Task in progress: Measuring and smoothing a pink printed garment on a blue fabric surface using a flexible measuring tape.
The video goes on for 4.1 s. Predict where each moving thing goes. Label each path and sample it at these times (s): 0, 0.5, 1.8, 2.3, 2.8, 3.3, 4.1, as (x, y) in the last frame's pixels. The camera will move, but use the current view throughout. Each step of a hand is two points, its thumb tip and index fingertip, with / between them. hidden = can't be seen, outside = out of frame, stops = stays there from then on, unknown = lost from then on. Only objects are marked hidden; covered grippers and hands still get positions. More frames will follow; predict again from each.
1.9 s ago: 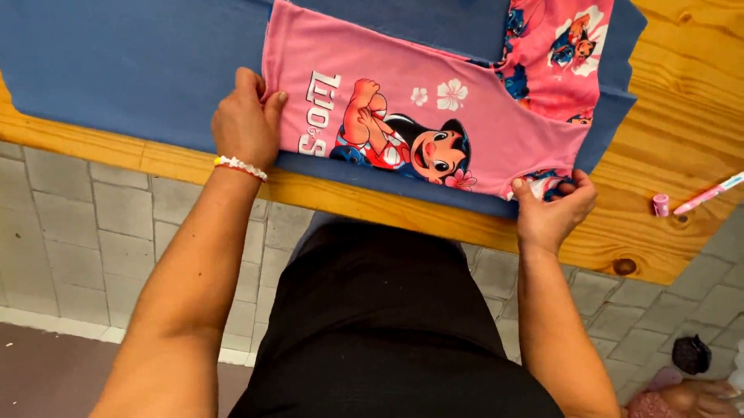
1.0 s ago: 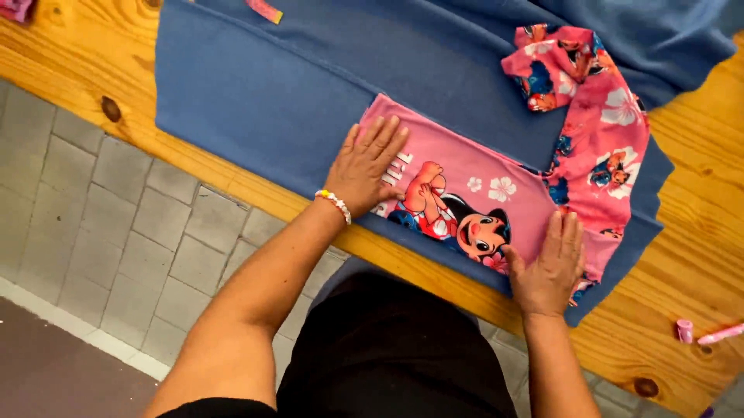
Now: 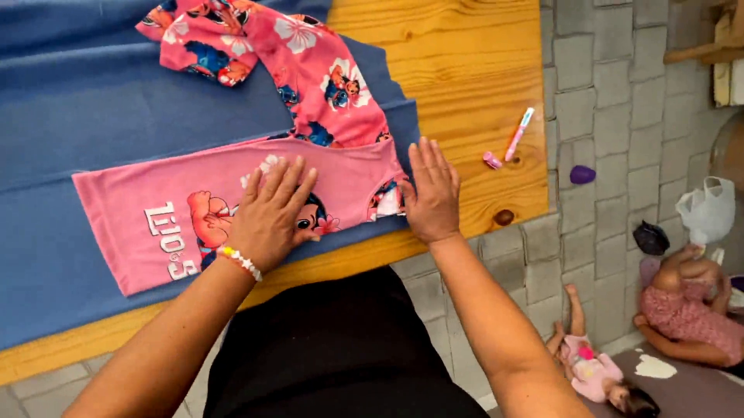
pink measuring tape: outside outside outside (213, 230) (209, 220) (207, 214) (200, 218)
left hand: (323, 241)/(313, 172) (335, 238)/(319, 167) outside (185, 234)/(190, 233) (146, 236)/(145, 242) (86, 245)/(85, 247) (39, 262)/(42, 260)
right hand: (392, 185)/(409, 146) (367, 205)/(377, 149) (95, 224)/(84, 194) (304, 202)/(305, 198) (402, 164)/(406, 161) (405, 161)/(410, 160) (418, 153)/(429, 149)

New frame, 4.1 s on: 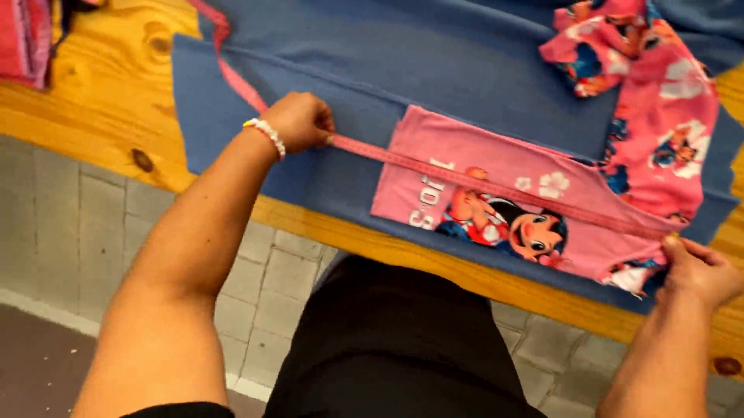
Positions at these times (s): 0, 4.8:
pink measuring tape: (436, 173) (402, 146)
left hand: (325, 141)/(327, 141) (237, 99)/(220, 98)

